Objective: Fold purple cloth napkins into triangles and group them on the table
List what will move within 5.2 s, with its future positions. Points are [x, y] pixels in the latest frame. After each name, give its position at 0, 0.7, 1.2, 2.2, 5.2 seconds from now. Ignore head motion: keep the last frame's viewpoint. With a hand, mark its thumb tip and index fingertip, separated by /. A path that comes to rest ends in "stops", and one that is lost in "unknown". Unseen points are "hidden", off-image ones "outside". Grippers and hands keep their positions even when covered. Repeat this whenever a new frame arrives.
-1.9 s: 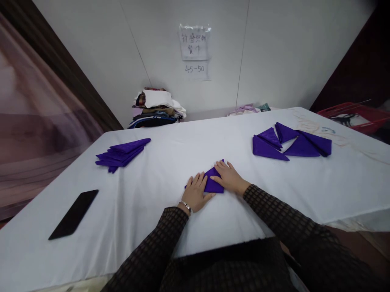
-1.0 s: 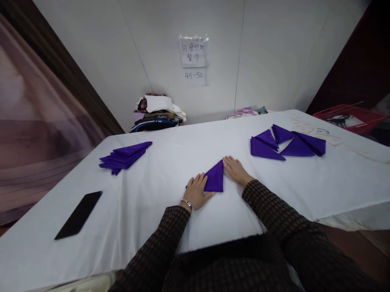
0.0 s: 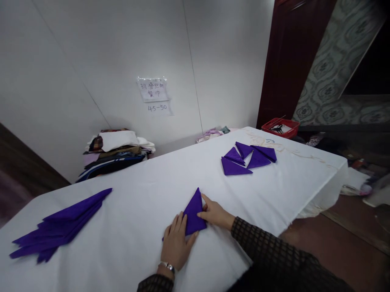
purple cloth napkin: [191, 219] [190, 217] [191, 214] [190, 208] hidden
left hand: [194, 231]/[187, 216] [192, 233]/[187, 216] [191, 231]/[186, 213] [181, 205]/[183, 197] unknown
right hand: [199, 215]/[200, 193] [196, 209]/[206, 194] [197, 206]/[205, 189] [214, 193]/[216, 181] unknown

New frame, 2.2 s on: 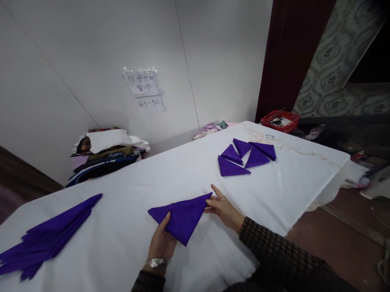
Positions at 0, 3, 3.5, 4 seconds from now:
purple cloth napkin: [183, 217] hidden hidden [219, 147]

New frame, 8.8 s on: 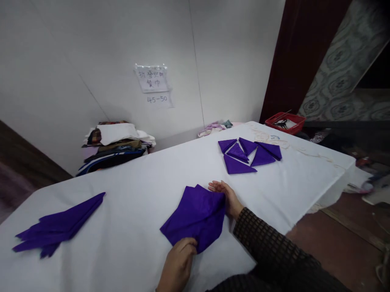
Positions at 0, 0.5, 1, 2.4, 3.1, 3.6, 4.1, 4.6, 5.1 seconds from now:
purple cloth napkin: [195, 217] [186, 225] [185, 209] [159, 223] [179, 234] [157, 249] [166, 190] [168, 179] [180, 202]
left hand: [189, 249]/[196, 256] [155, 247]/[163, 244] [141, 252]/[146, 248] [95, 257]/[90, 264] [135, 263]/[144, 248] [83, 266]/[90, 258] [78, 175]/[92, 165] [90, 221]/[103, 207] [154, 274]/[159, 246]
right hand: [220, 181]/[213, 183] [202, 221]/[198, 207] [215, 189]/[214, 190] [223, 180]/[222, 167] [199, 263]/[187, 246] [209, 213]/[197, 215] [192, 158]/[194, 158] [216, 169]/[209, 169] [225, 217]/[216, 220]

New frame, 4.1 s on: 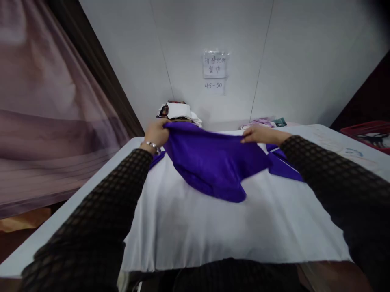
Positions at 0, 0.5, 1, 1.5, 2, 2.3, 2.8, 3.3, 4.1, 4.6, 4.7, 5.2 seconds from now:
purple cloth napkin: [212, 161] [220, 151] [217, 176] [217, 181] [221, 187] [219, 179] [211, 179] [209, 177] [212, 176] [217, 177] stops
left hand: [166, 129]/[172, 126] [169, 159]/[176, 154] [190, 214]/[196, 199] [182, 223]/[183, 222] [180, 188]/[179, 186] [182, 170]/[181, 170] [180, 166]/[179, 169] [179, 164]/[173, 163] [202, 190]/[200, 179] [203, 189]/[200, 179] [203, 189]/[201, 179] [199, 192]/[197, 182]
right hand: [241, 141]/[243, 142] [267, 156]/[260, 154] [256, 206]/[246, 204] [279, 208]/[268, 203] [267, 175]/[266, 172] [249, 159]/[248, 158] [244, 157]/[243, 156] [243, 156]/[244, 150] [247, 177]/[248, 169] [230, 195]/[228, 182] [236, 192]/[234, 181] [244, 190]/[242, 180]

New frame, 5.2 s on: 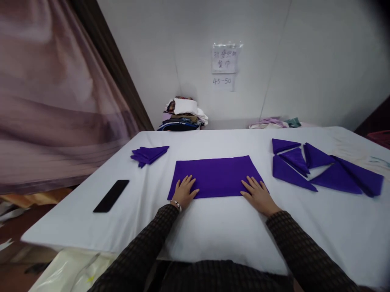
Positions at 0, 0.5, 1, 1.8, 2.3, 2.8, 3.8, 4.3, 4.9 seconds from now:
left hand: [196, 189]/[195, 179] [177, 189]/[173, 183] [203, 201]/[202, 188] [206, 199]/[204, 187] [242, 199]/[237, 185] [176, 194]/[171, 185] unknown
right hand: [242, 192]/[241, 182] [242, 194]/[242, 183] [216, 207]/[213, 191] [255, 201]/[255, 187] [255, 202]/[255, 188] [256, 204]/[256, 189] [219, 164]/[221, 158] [215, 172]/[216, 163] [209, 180]/[212, 170]

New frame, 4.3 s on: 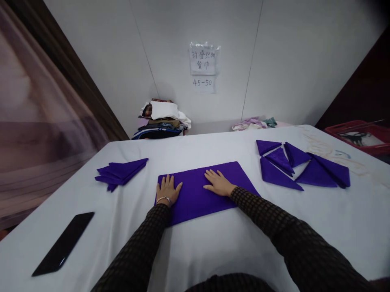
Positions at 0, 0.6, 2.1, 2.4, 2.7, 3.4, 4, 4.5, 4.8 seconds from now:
left hand: [181, 183]/[172, 176] [184, 182]/[177, 175] [177, 200]/[171, 191] [157, 208]/[150, 200] [163, 202]/[154, 196] [166, 200]/[159, 193] [189, 192]/[182, 184] [165, 198]/[159, 191] [172, 190]/[165, 183]
right hand: [206, 184]/[205, 172] [200, 196]/[202, 182] [237, 188]/[237, 178] [243, 188]/[244, 177] [236, 187]/[240, 177] [240, 186]/[244, 175] [209, 189]/[212, 177] [245, 185]/[248, 175] [227, 182]/[230, 173]

